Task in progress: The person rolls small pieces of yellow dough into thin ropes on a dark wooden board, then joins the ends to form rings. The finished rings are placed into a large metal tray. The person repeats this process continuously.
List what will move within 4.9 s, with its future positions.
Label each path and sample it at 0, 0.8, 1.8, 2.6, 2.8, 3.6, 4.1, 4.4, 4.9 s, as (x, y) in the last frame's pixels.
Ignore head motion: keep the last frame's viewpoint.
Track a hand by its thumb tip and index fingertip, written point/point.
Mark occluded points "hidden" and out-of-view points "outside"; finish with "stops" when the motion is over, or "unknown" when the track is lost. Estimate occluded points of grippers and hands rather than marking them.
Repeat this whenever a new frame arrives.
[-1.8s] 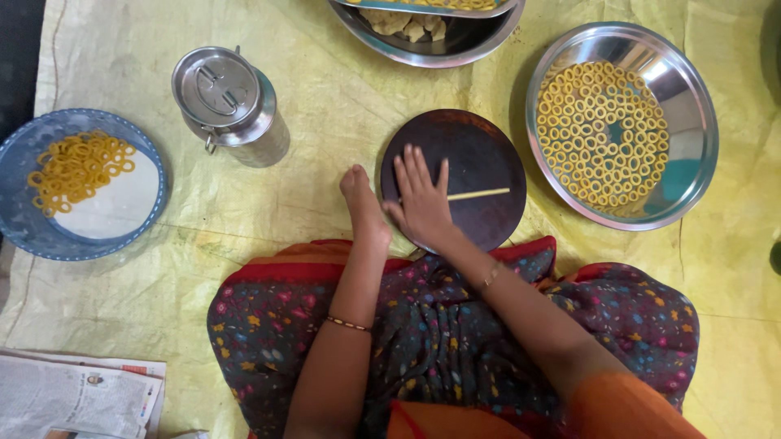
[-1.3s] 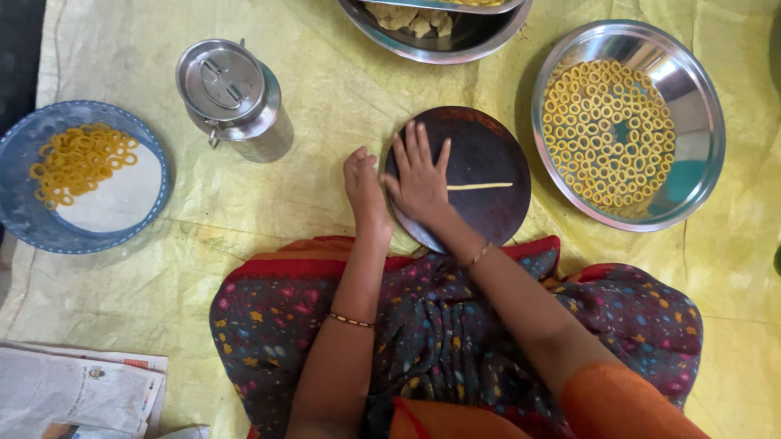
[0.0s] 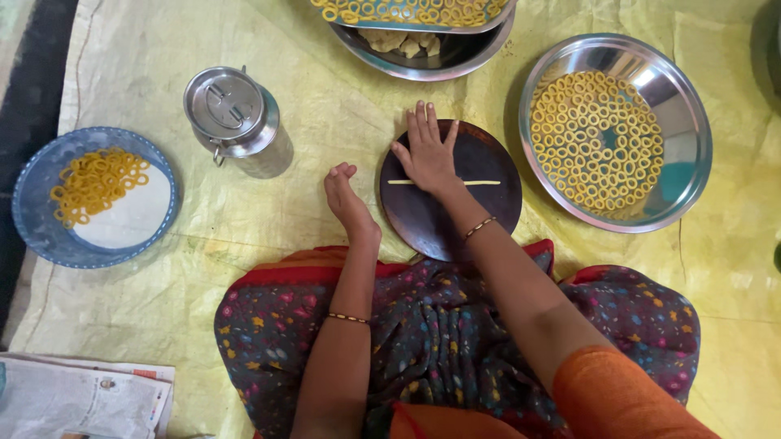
thin yellow dough rope: (444, 182) (443, 181) (442, 177) (446, 195) (446, 172) (448, 197) (448, 166) (449, 199) (448, 184)
left hand: (334, 172)/(346, 165) (349, 174)/(353, 169) (354, 175)/(356, 170) (362, 171)/(366, 165) (360, 171)/(364, 166) (372, 170)/(375, 166) (386, 171)/(387, 168) (387, 173)/(382, 165) (382, 176)/(381, 171)
right hand: (393, 146)/(412, 111) (400, 150)/(425, 115) (431, 145)/(456, 113) (445, 193)/(470, 158) (462, 141)/(479, 113) (461, 187)/(478, 153) (442, 150)/(455, 116) (437, 217)/(455, 175) (442, 150)/(468, 120)

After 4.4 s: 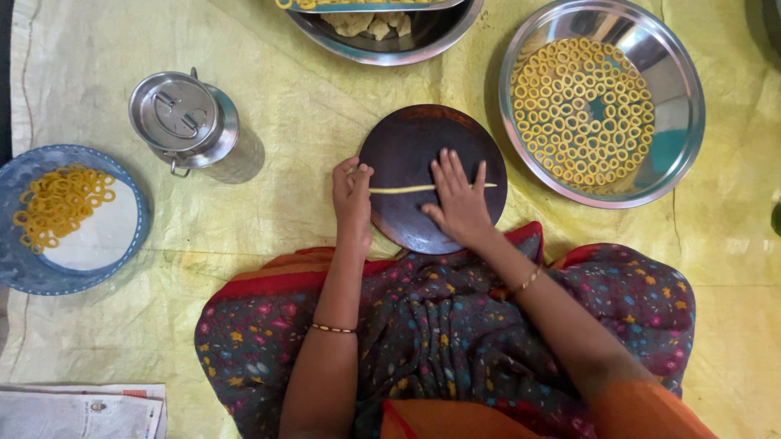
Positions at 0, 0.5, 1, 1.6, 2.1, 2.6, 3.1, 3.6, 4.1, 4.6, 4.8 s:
thin yellow dough rope: (432, 188) (431, 172) (431, 182) (437, 179) (441, 188) (441, 170) (441, 191) (443, 177) (444, 192) (441, 187) (442, 173)
left hand: (364, 167)/(359, 159) (361, 170)/(359, 164) (358, 167)/(359, 162) (352, 165)/(357, 160) (352, 164)/(360, 161) (355, 166)/(362, 162) (346, 164)/(361, 160) (343, 164)/(357, 160) (342, 166)/(356, 161) (329, 167)/(339, 158) (319, 165)/(329, 157)
right hand: (422, 207)/(436, 162) (422, 137)/(447, 103) (408, 175)/(426, 134) (416, 158)/(443, 125) (421, 185)/(441, 143) (402, 142)/(423, 104) (397, 212)/(398, 163) (380, 158)/(393, 117) (378, 212)/(376, 165) (351, 180)/(354, 135) (351, 160)/(353, 116)

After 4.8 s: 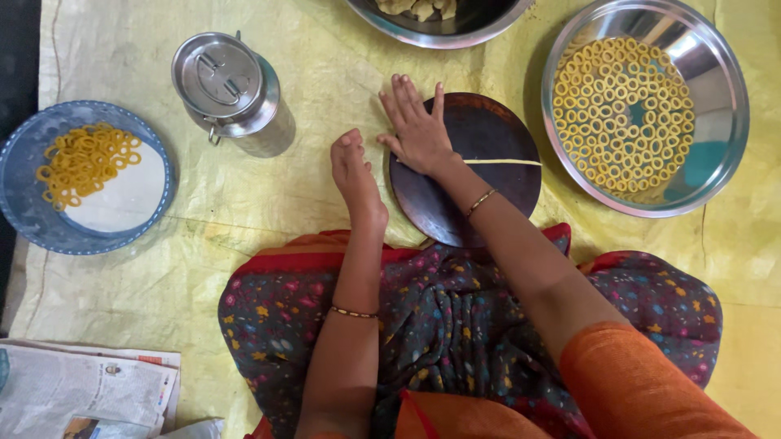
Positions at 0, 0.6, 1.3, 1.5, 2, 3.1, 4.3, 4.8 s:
thin yellow dough rope: (469, 161) (467, 180) (465, 181) (464, 184) (463, 158) (463, 182) (463, 170) (464, 170)
left hand: (348, 141)/(357, 134) (316, 144)/(331, 133) (322, 135)/(339, 127) (323, 136)/(339, 127) (322, 137)/(338, 128) (327, 138)/(338, 130) (334, 138)/(342, 128) (332, 138)/(345, 128)
right hand: (378, 140)/(383, 94) (369, 187)/(363, 140) (366, 216)/(355, 170) (368, 215)/(360, 172) (375, 124)/(381, 82) (401, 178)/(411, 134) (398, 137)/(417, 97) (384, 173)/(388, 126)

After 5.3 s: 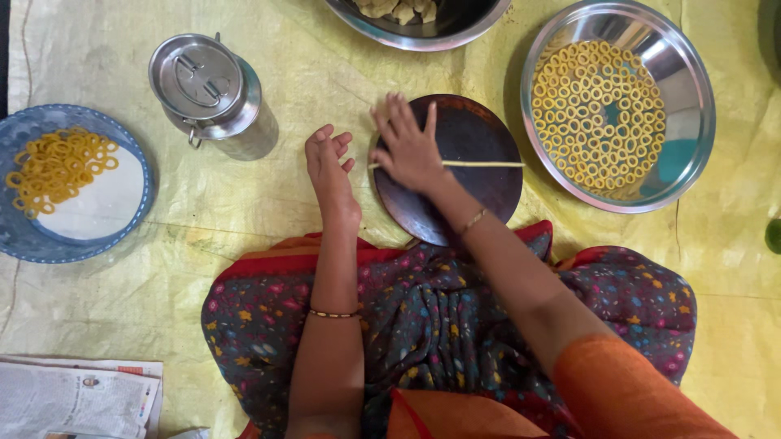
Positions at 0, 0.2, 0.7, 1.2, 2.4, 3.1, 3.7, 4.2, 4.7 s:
left hand: (321, 134)/(332, 127) (316, 134)/(328, 126) (319, 134)/(333, 126) (320, 134)/(334, 127) (328, 135)/(336, 127) (332, 134)/(339, 127) (335, 135)/(341, 130) stops
right hand: (369, 149)/(376, 104) (386, 123)/(392, 80) (390, 196)/(399, 148) (374, 219)/(383, 170) (382, 184)/(394, 138) (401, 186)/(417, 140) (412, 226)/(428, 178) (411, 204)/(427, 157) (431, 160)/(450, 119)

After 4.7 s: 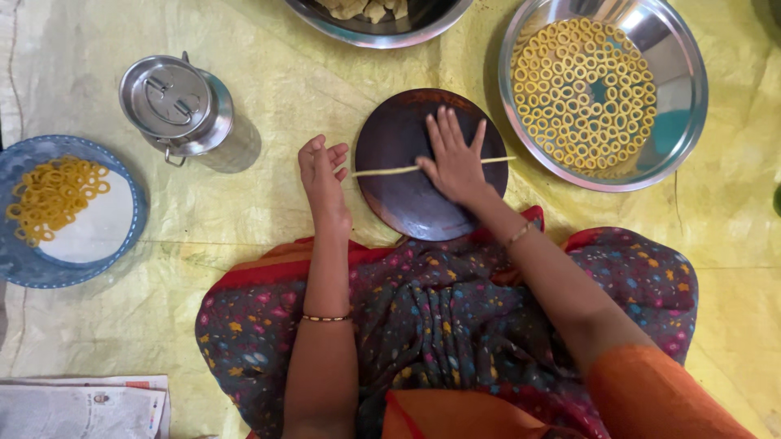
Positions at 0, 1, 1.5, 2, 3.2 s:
thin yellow dough rope: (433, 166) (433, 183) (431, 184) (472, 176) (461, 178)
short yellow dough strand: hidden hidden hidden (395, 171) (430, 129)
left hand: (317, 145)/(324, 137) (343, 144)/(341, 138) (426, 189)/(424, 178) (395, 151)/(397, 154) (366, 145)/(351, 127)
right hand: (417, 159)/(432, 116) (440, 192)/(442, 164) (435, 187)/(435, 184) (421, 184)/(421, 159) (428, 188)/(427, 179)

